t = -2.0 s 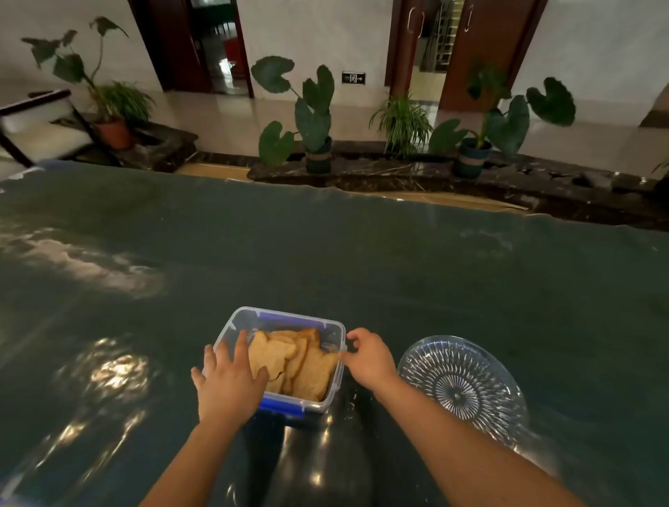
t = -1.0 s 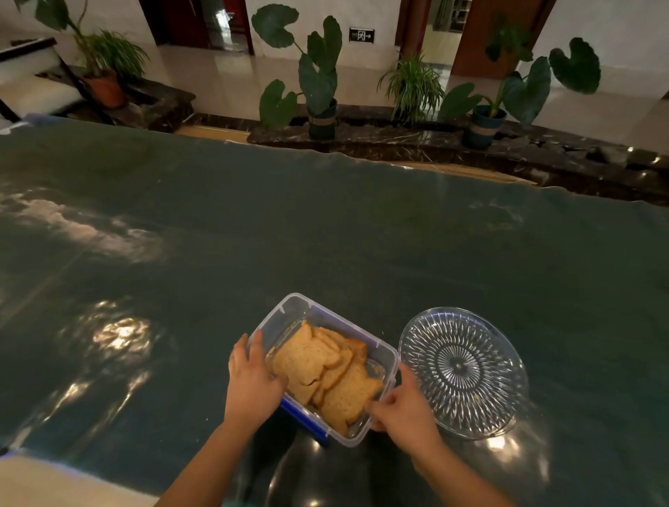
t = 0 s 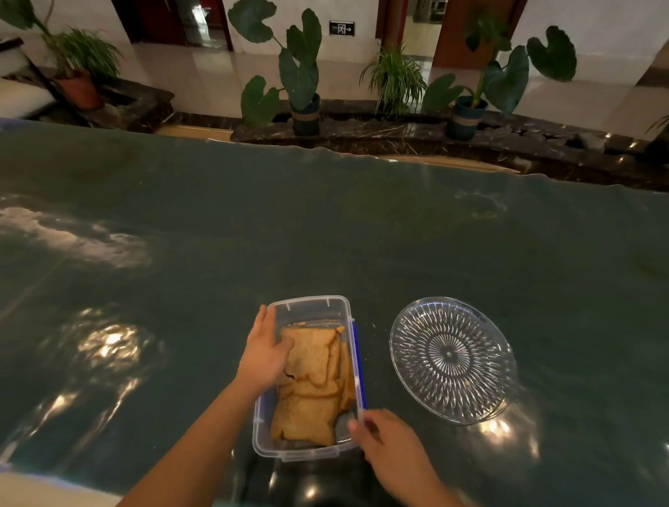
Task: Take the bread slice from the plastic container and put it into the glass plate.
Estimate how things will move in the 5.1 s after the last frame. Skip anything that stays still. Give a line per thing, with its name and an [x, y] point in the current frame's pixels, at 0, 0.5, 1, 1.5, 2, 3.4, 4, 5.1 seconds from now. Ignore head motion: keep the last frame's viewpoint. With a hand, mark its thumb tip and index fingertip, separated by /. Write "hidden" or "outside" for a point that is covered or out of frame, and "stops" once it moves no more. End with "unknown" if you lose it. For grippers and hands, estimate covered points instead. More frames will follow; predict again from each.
cracked bread slice: [308, 354] [302, 349] [299, 347] [293, 342] [384, 295] [462, 365] stops
toasted bread slice: [322, 385] [304, 386] [301, 381] [294, 363] [390, 311] [462, 389] stops
toasted bread slice: [306, 417] [303, 411] [303, 411] [303, 411] [303, 411] [304, 408] [307, 395] [306, 370]
thick toasted bread slice: [346, 382] [339, 379] [330, 376] [317, 371] [317, 371] [299, 365] [298, 357] [338, 380]
left hand: [287, 337]/[271, 304] [278, 356]/[261, 322] [274, 349]/[264, 324] [272, 345]/[264, 324] [262, 337]/[266, 327] [269, 343]/[264, 327] [269, 343]/[263, 327] [269, 342]/[271, 330]
right hand: [349, 423]/[358, 439] [320, 376]/[313, 361] [324, 378]/[318, 367] [314, 355]/[315, 355] [419, 310]/[409, 292] [311, 396]/[310, 367] [320, 380]/[310, 354] [327, 357]/[339, 341]

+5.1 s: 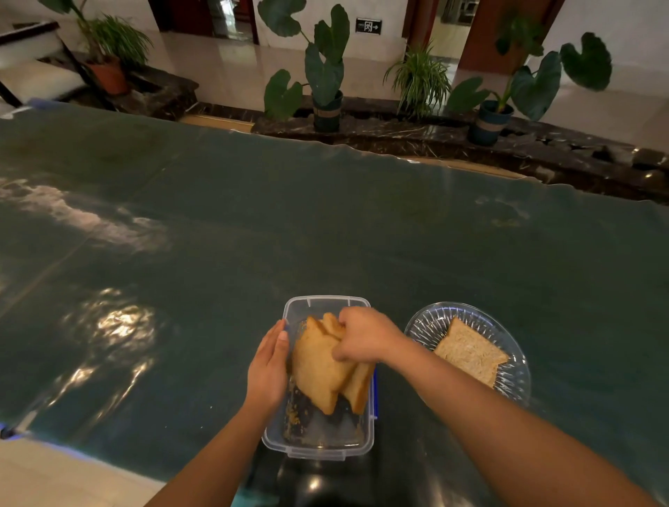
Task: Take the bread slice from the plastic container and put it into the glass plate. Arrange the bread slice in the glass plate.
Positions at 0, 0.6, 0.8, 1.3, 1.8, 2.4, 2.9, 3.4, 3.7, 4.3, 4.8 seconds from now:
clear plastic container with blue clips: [322, 377] [319, 373] [307, 363] [283, 344] [273, 341] stops
toasted bread slice: [321, 365] [459, 331] [457, 345] [455, 345] [457, 346] [456, 347] [460, 344] [455, 338] [445, 313] [449, 305] [444, 319]
thick toasted bread slice: [355, 376] [499, 327] [496, 340] [492, 345] [496, 348] [496, 351] [496, 353] [496, 352] [530, 327] [479, 319] [472, 334]
left hand: [283, 334]/[285, 322] [282, 337]/[287, 311] [277, 320]/[283, 298] [259, 314]/[267, 295] [410, 343]/[413, 323] [419, 380]/[412, 351] [449, 351]/[428, 342] [432, 336]/[424, 325] [426, 310]/[423, 302] [439, 302]/[444, 304] [433, 324]/[422, 311]
right hand: [341, 354]/[354, 339] [476, 346]/[488, 342] [478, 359]/[490, 353] [481, 362]/[494, 345] [480, 364]/[494, 347] [485, 365]/[493, 348] [485, 366]/[493, 356] [506, 352]/[506, 345] [542, 326]/[542, 318] [498, 318]/[499, 313] [519, 342]/[517, 332]

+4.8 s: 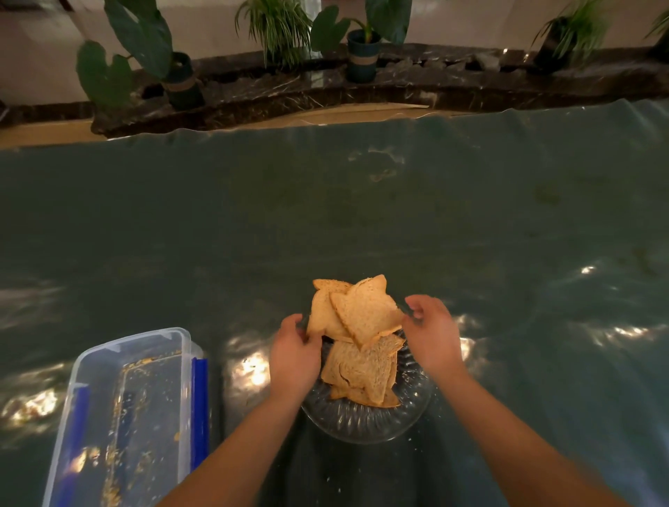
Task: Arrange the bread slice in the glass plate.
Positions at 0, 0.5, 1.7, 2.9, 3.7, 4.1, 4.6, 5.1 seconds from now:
cracked bread slice: [363, 367] [362, 369] [355, 404] [350, 409] [352, 414] [347, 401] stops
toasted bread slice: [366, 397] [375, 404] [426, 414] [416, 412] [408, 407] stops
toasted bread slice: [327, 310] [327, 310] [327, 310] [327, 310] [327, 310] [324, 332] [328, 314] [320, 297]
thick toasted bread slice: [367, 312] [367, 312] [367, 312] [367, 312] [367, 312] [360, 327] [373, 316] [371, 331]
left hand: [316, 334]/[303, 321] [344, 369]/[342, 365] [340, 391]/[328, 380] [332, 390]/[328, 363] [327, 372]/[320, 345] [314, 345]/[313, 342] [316, 320]/[312, 316] [300, 304]/[295, 298]
right hand: [409, 320]/[406, 308] [395, 381]/[392, 379] [426, 371]/[433, 359] [419, 372]/[421, 358] [416, 360]/[423, 341] [379, 327]/[389, 323] [385, 314]/[398, 319] [382, 333]/[386, 331]

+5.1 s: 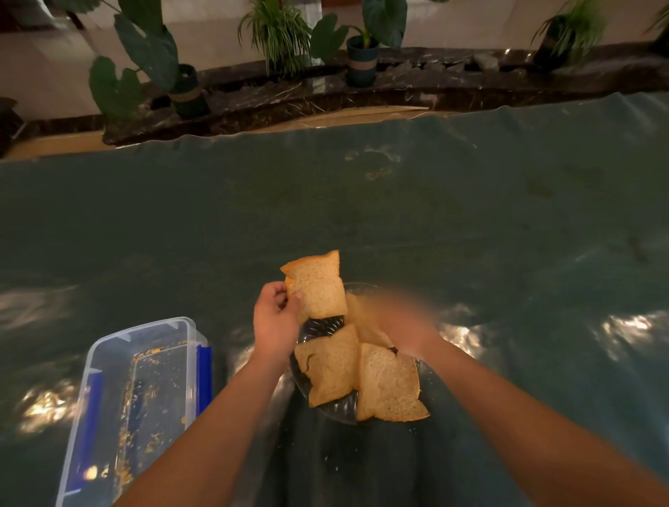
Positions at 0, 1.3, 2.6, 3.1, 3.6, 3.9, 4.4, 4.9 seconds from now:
cracked bread slice: [329, 365] [329, 365] [329, 365] [329, 365] [329, 365] [336, 378] [329, 371] [334, 367]
toasted bread slice: [316, 286] [332, 319] [339, 311] [342, 310] [337, 308] stops
thick toasted bread slice: [366, 319] [384, 310] [385, 319] [386, 317] [392, 317] stops
left hand: [297, 293]/[292, 288] [312, 317]/[307, 316] [319, 297]/[326, 284] [319, 290]/[321, 274] [333, 364]/[316, 359] [321, 354]/[318, 352] [313, 341]/[311, 336] [324, 350]/[323, 336]
right hand: [377, 321]/[380, 318] [403, 305]/[406, 304] [400, 312]/[401, 305] [404, 309]/[407, 286] [413, 344]/[419, 343] [401, 355]/[407, 349] [414, 350]/[412, 352] [417, 324]/[429, 318]

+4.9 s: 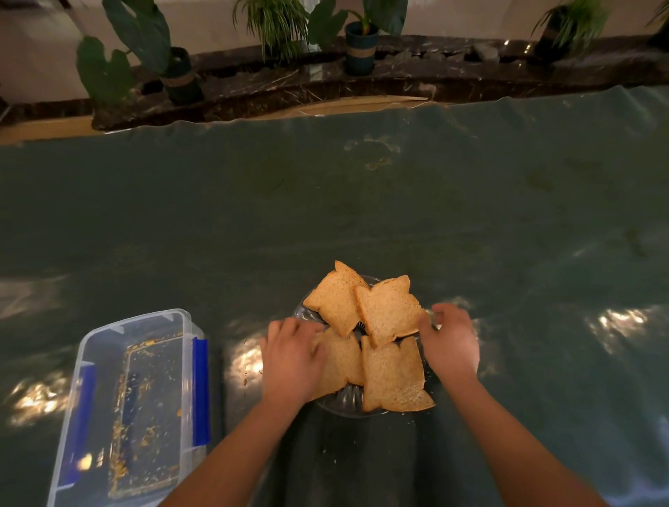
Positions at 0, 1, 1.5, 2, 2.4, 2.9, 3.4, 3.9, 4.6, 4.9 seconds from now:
cracked bread slice: [334, 362] [329, 361] [329, 361] [329, 361] [329, 361] [329, 361] [329, 361] [330, 362] [321, 349] [319, 348]
toasted bread slice: [337, 298] [343, 299] [326, 283] [328, 280] [352, 292] [354, 291] [354, 296] [348, 298] stops
thick toasted bread slice: [390, 310] [398, 314] [387, 315] [393, 321] [396, 321] [393, 322] [394, 324] [386, 341] stops
left hand: [322, 344]/[322, 329] [317, 290]/[315, 286] [303, 277]/[301, 273] [304, 279]/[303, 275] [328, 288]/[327, 282] [327, 294]/[330, 280] [319, 295]/[322, 285] [308, 333]/[309, 332] [315, 317]/[318, 311] [312, 314]/[316, 309]
right hand: [417, 317]/[429, 312] [423, 319]/[427, 313] [410, 316]/[415, 309] [416, 314]/[424, 295] [414, 318]/[416, 301] [405, 323]/[414, 297] [403, 323]/[412, 299] [366, 297]/[380, 287] [365, 301]/[375, 287] [365, 301]/[375, 281]

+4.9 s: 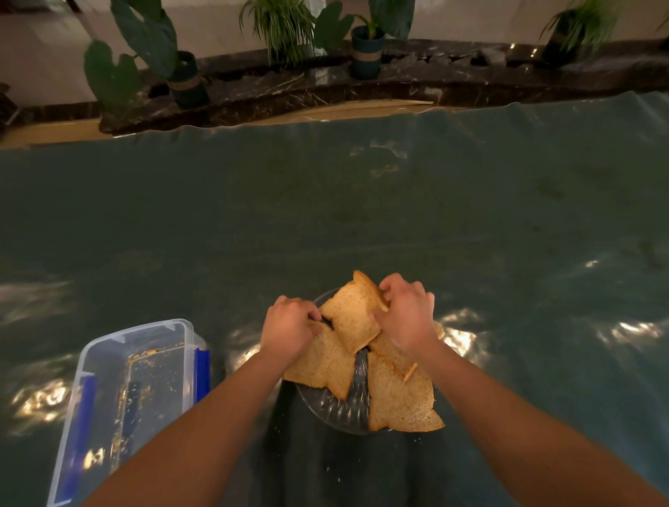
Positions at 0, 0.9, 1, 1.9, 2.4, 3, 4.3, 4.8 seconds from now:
cracked bread slice: [323, 361] [320, 358] [320, 358] [320, 358] [320, 358] [320, 358] [308, 344] [322, 347]
toasted bread slice: [401, 397] [404, 398] [405, 398] [366, 401] [366, 400] stops
thick toasted bread slice: [393, 354] [406, 339] [406, 339] [404, 346] [404, 348] [405, 348] [404, 361] [404, 361]
left hand: [316, 324]/[321, 319] [395, 425]/[372, 393] [397, 421]/[372, 394] [332, 396]/[341, 376] [333, 394]/[343, 378] [332, 384]/[336, 376] [345, 362]/[346, 334] [320, 366]/[326, 339]
right hand: [371, 312]/[381, 292] [424, 329]/[433, 324] [425, 329]/[434, 325] [427, 335]/[433, 336] [432, 358]/[435, 353] [430, 356]/[433, 358] [394, 307]/[386, 302] [418, 320]/[408, 308]

